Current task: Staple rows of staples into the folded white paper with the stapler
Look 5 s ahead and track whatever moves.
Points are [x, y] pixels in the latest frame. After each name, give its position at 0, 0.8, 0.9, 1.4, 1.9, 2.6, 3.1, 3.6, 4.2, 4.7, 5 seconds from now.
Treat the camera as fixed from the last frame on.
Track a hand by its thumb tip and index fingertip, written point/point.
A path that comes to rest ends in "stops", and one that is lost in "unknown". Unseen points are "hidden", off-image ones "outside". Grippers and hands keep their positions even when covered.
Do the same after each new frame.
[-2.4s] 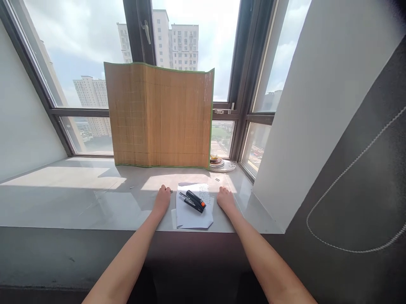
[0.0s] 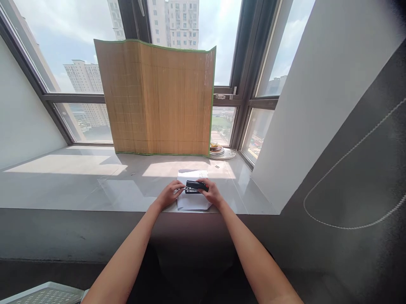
black stapler with orange button: [195, 187] [199, 186] [197, 191] [193, 194] [229, 183] [224, 187] stops
left hand: [183, 189]/[187, 188] [183, 190]/[184, 189] [184, 194]/[184, 189] [184, 198]/[183, 190] [187, 194]/[188, 190] [202, 197]/[212, 191] [207, 198]/[215, 191] stops
right hand: [199, 190]/[195, 183] [201, 187]/[199, 182] [198, 191]/[197, 185] [195, 195]/[192, 188] [227, 183]/[226, 178] [226, 185]/[220, 177] [226, 185]/[219, 177] [226, 185]/[218, 177] [225, 187]/[216, 178] stops

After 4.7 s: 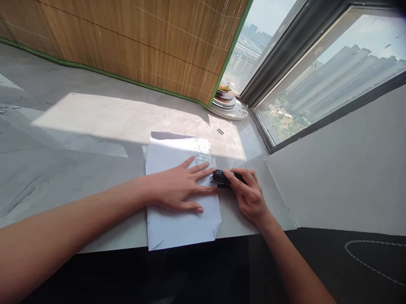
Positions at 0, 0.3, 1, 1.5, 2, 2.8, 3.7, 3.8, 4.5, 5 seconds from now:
black stapler with orange button: [226, 178] [226, 178] [225, 180] [226, 180] [232, 172] [236, 170] stops
left hand: [205, 212]/[220, 192] [205, 211]/[220, 194] [203, 212]/[220, 194] [203, 211]/[220, 194] [202, 208]/[218, 183] [203, 197]/[216, 178] [202, 196]/[215, 182] stops
right hand: [236, 184]/[226, 171] [236, 184]/[225, 171] [235, 187]/[219, 171] [235, 187]/[218, 170] [243, 177]/[237, 159] [243, 177]/[242, 158] stops

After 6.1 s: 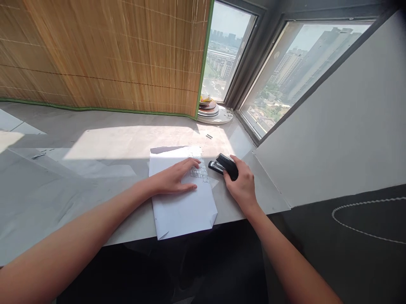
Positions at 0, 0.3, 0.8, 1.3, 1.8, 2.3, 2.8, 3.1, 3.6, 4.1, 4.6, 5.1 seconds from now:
black stapler with orange button: [224, 166] [226, 166] [171, 169] [217, 166] [137, 175] [137, 175] [137, 175] [128, 170] [173, 165] [184, 146] [186, 146] [185, 149]
folded white paper: [182, 193] [182, 193] [180, 192] [224, 185] [222, 185] [147, 190] [141, 195] [138, 194] [178, 188] [184, 185] stops
left hand: [196, 186]/[202, 171] [168, 139]/[165, 151] [127, 124]/[120, 142] [129, 125]/[122, 142] [117, 124]/[112, 143] outside/[37, 148] [35, 120]/[58, 143] [56, 121]/[67, 142] [131, 128]/[118, 142] [165, 155]/[168, 153] [169, 162]/[169, 152] [169, 161]/[169, 152]
right hand: [227, 170]/[228, 157] [226, 169]/[229, 166] [174, 180]/[174, 178] [217, 170]/[221, 169] [201, 146]/[200, 138] [128, 147]/[135, 135] [130, 132]/[131, 136] [124, 187]/[120, 156] [175, 177]/[168, 156] [185, 152]/[183, 140] [188, 147]/[185, 139] [206, 133]/[200, 138]

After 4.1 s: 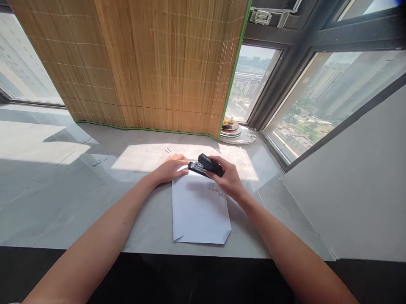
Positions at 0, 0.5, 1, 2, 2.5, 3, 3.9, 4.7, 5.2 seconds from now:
small staple strips: [167, 150] [167, 150] [167, 150] [167, 150] [167, 150] [167, 150] [167, 150] [167, 150] [241, 159]
left hand: [189, 172]/[191, 170] [192, 180]/[192, 169] [191, 178]/[192, 169] [190, 179]/[191, 168] [190, 178]/[190, 168] [173, 141]/[182, 157] [171, 143]/[174, 141] [200, 177]/[195, 179] [166, 155]/[170, 150]
right hand: [207, 173]/[206, 161] [210, 168]/[208, 159] [229, 155]/[223, 159] [219, 164]/[220, 161] [214, 160]/[214, 160] [216, 162]/[215, 159] [213, 172]/[216, 170] [203, 179]/[198, 181] [244, 161]/[242, 162]

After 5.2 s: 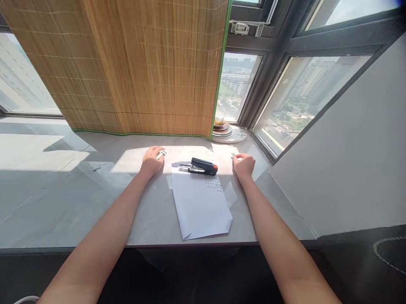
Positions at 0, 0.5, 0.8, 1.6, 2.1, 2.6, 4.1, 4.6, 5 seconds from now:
black stapler with orange button: [202, 167] [202, 167] [201, 166] [200, 166] [201, 166] [207, 167] [238, 189] [229, 188] [229, 188]
left hand: [162, 156]/[165, 151] [169, 153]/[171, 155] [181, 156]/[182, 152] [185, 165]/[187, 166] [187, 166]/[188, 165] [187, 170]/[187, 170] [208, 206]/[216, 196] [207, 205]/[211, 195] [209, 207]/[220, 200]
right hand: [235, 158]/[234, 159] [209, 160]/[205, 156] [201, 171]/[197, 160] [202, 170]/[197, 160] [201, 171]/[197, 161] [207, 169]/[204, 160] [235, 192]/[230, 181] [231, 190]/[221, 179] [230, 190]/[219, 182]

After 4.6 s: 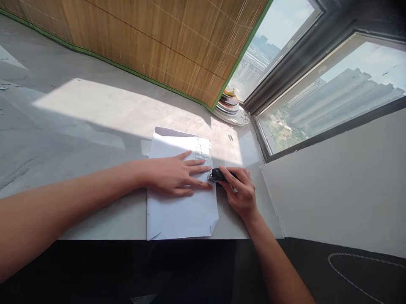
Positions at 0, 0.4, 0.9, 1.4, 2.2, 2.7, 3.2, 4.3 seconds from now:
black stapler with orange button: [221, 176] [221, 176] [222, 174] [230, 165] [200, 153] [223, 166] stops
folded white paper: [181, 186] [181, 186] [181, 186] [181, 186] [197, 183] [216, 186] [183, 180] [80, 173]
left hand: [189, 190]/[197, 179] [194, 196]/[209, 188] [193, 192]/[212, 189] [191, 193]/[213, 182] [150, 89]/[128, 110] [150, 89]/[127, 109] [128, 78]/[109, 100] [16, 74]/outside
right hand: [224, 180]/[220, 166] [223, 179]/[215, 167] [226, 176]/[218, 165] [231, 166]/[237, 153] [202, 160]/[206, 160] [233, 141]/[235, 135] [187, 136]/[191, 121] [226, 129]/[221, 141]

